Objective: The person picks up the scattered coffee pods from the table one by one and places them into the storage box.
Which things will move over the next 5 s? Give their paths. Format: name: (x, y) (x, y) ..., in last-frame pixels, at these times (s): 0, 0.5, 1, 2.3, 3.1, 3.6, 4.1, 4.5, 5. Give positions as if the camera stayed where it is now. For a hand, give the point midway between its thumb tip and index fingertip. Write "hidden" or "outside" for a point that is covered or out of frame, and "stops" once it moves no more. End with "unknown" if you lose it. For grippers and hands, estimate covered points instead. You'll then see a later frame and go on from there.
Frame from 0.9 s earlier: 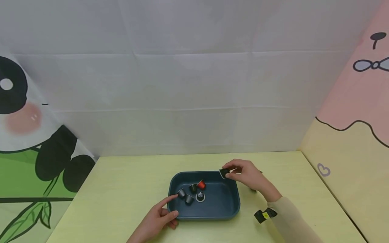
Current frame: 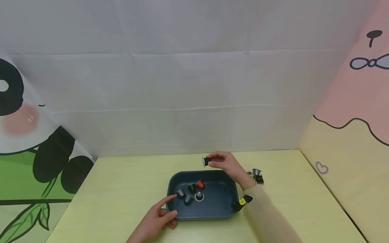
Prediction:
black coffee pod: (207, 161) (205, 162) (199, 178) (195, 191) stops
right hand: (202, 160) (201, 161) (195, 176) (193, 182) (200, 165) (222, 160) (241, 172) (246, 181) (249, 186)

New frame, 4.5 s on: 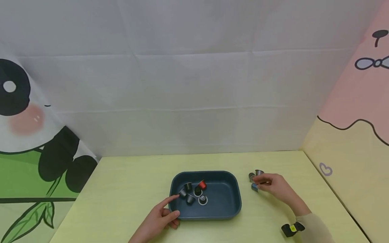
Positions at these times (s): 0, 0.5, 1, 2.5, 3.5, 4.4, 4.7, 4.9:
blue coffee pod: (255, 187) (259, 191) (259, 193) (261, 187) (250, 174) (228, 162) (219, 160) (214, 159)
right hand: (248, 182) (252, 187) (251, 192) (253, 186) (242, 174) (221, 162) (213, 159) (208, 157)

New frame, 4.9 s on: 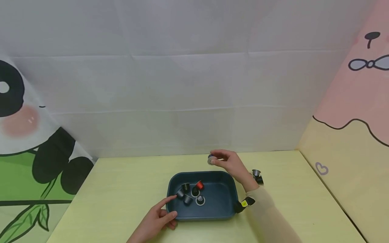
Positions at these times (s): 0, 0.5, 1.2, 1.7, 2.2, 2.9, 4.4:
blue coffee pod: (211, 159) (208, 160) (203, 166) (199, 184) (201, 192) stops
right hand: (206, 157) (202, 159) (197, 164) (194, 182) (195, 191) (195, 190) (224, 157)

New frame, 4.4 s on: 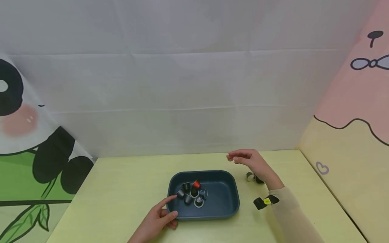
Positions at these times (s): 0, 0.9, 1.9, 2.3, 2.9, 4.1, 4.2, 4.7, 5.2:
black coffee pod: (259, 180) (259, 180) (260, 182) (261, 184) (262, 183) (259, 174) (258, 174) (244, 169) (229, 165)
right hand: (225, 157) (251, 166) (253, 180) (255, 184) (255, 182) (252, 174) (250, 174) (238, 169) (223, 164)

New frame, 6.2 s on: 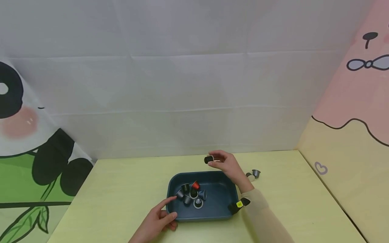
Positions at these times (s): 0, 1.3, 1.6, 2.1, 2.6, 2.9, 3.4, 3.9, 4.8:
black coffee pod: (209, 159) (200, 187) (200, 188) (200, 188) (204, 187) stops
right hand: (203, 159) (193, 187) (194, 188) (193, 186) (192, 181) (192, 177) (197, 165) (211, 160) (243, 162)

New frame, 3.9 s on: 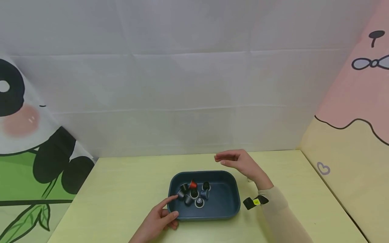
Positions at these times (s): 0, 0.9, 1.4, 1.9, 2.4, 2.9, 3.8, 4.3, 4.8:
silver-gray coffee pod: (258, 173) (258, 173) (257, 172) (262, 176) (263, 177) (264, 178) (263, 171) (258, 166) (247, 164)
right hand: (213, 159) (245, 161) (250, 171) (252, 176) (255, 178) (255, 178) (254, 171) (250, 166) (239, 164)

